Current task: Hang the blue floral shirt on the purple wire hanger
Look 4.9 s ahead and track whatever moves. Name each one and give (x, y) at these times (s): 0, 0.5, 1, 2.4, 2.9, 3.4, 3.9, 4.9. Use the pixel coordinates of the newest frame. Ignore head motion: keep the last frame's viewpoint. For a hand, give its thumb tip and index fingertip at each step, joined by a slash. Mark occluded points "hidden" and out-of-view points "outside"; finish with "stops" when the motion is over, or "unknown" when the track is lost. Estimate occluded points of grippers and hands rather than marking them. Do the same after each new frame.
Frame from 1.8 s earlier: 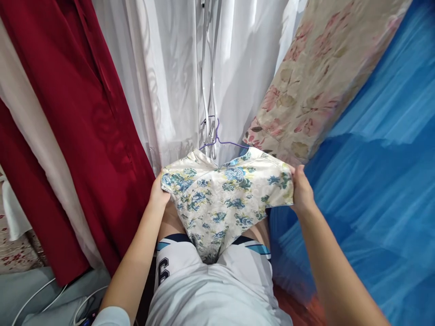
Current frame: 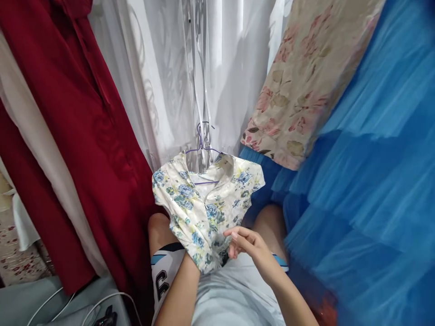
blue floral shirt: hidden (198, 202) (198, 204) (199, 204) (205, 211) (208, 235) (225, 218) (211, 200)
right hand: (232, 233)/(223, 237) (202, 201)/(208, 210) (206, 210)/(211, 219) (197, 174)/(201, 180) (200, 194)/(201, 199) (212, 193)/(205, 207) (256, 176)/(263, 180) (223, 160)/(224, 163)

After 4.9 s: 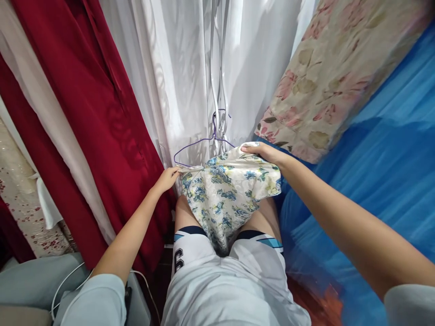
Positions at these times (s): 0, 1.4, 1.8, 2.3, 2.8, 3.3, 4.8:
blue floral shirt: (224, 192) (222, 193) (224, 189) (162, 232) (227, 188) (221, 194) (226, 186)
purple wire hanger: (212, 143) (212, 143) (219, 131) (150, 167) (248, 131) (227, 144) (226, 151)
left hand: (181, 175)/(183, 175) (186, 143)/(185, 140) (194, 146)/(192, 147) (183, 142)/(182, 155) (181, 160)/(196, 160) (185, 191)/(186, 189) (226, 217)/(229, 220)
right hand: (240, 151)/(240, 154) (262, 144)/(248, 161) (277, 137)/(271, 146) (226, 199)/(221, 163) (265, 171)/(277, 146) (259, 176)/(262, 147) (234, 173)/(235, 182)

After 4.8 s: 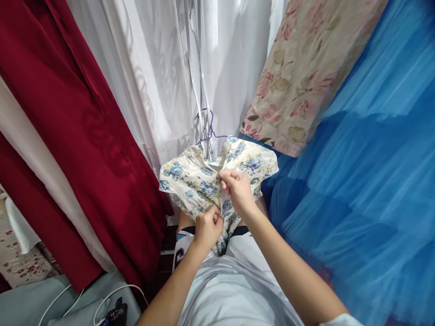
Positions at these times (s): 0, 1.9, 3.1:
blue floral shirt: (214, 186) (233, 198) (214, 208)
left hand: (217, 218)/(220, 219) (215, 187)/(216, 186) (170, 191)/(166, 192)
right hand: (220, 173)/(222, 181) (253, 194)/(256, 202) (237, 182)/(233, 177)

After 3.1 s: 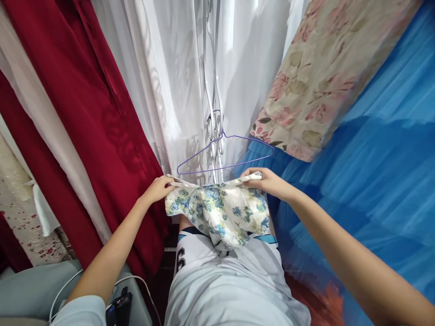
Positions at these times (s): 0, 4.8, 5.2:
blue floral shirt: (221, 208) hidden (215, 197)
right hand: (246, 184)/(242, 179) (245, 229)/(235, 229) (226, 203)/(229, 213)

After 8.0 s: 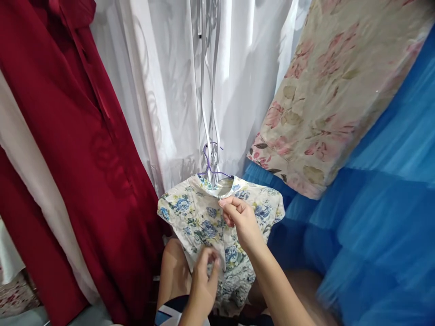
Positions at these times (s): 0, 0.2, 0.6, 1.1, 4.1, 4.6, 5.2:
blue floral shirt: (219, 231) (220, 232) (222, 237) (217, 224) (215, 228) (222, 232) (228, 245)
left hand: (217, 262)/(220, 261) (207, 221)/(208, 208) (213, 189)/(214, 191) (155, 210)/(156, 211) (158, 188)/(166, 183) (178, 178)/(184, 172) (186, 193)/(184, 188)
right hand: (221, 203)/(221, 210) (225, 203)/(226, 211) (223, 201)/(227, 208) (222, 236)/(226, 244) unknown

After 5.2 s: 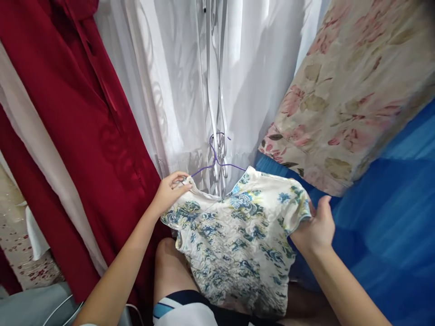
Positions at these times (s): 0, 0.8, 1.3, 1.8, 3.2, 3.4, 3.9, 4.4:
blue floral shirt: (235, 240) (234, 226) (209, 241) (181, 257) (225, 218) (221, 225) (228, 230) (223, 233)
purple wire hanger: (217, 166) (198, 160) (205, 183) (213, 208) (236, 154) (226, 162) (227, 171) (227, 171)
left hand: (192, 185)/(189, 180) (183, 177)/(180, 184) unknown
right hand: (312, 191)/(280, 182) (265, 171)/(261, 152) (244, 237)/(237, 201) (256, 247)/(254, 204) (272, 196)/(272, 163) (268, 200)/(261, 165) (254, 257)/(249, 263) (246, 249)/(250, 267)

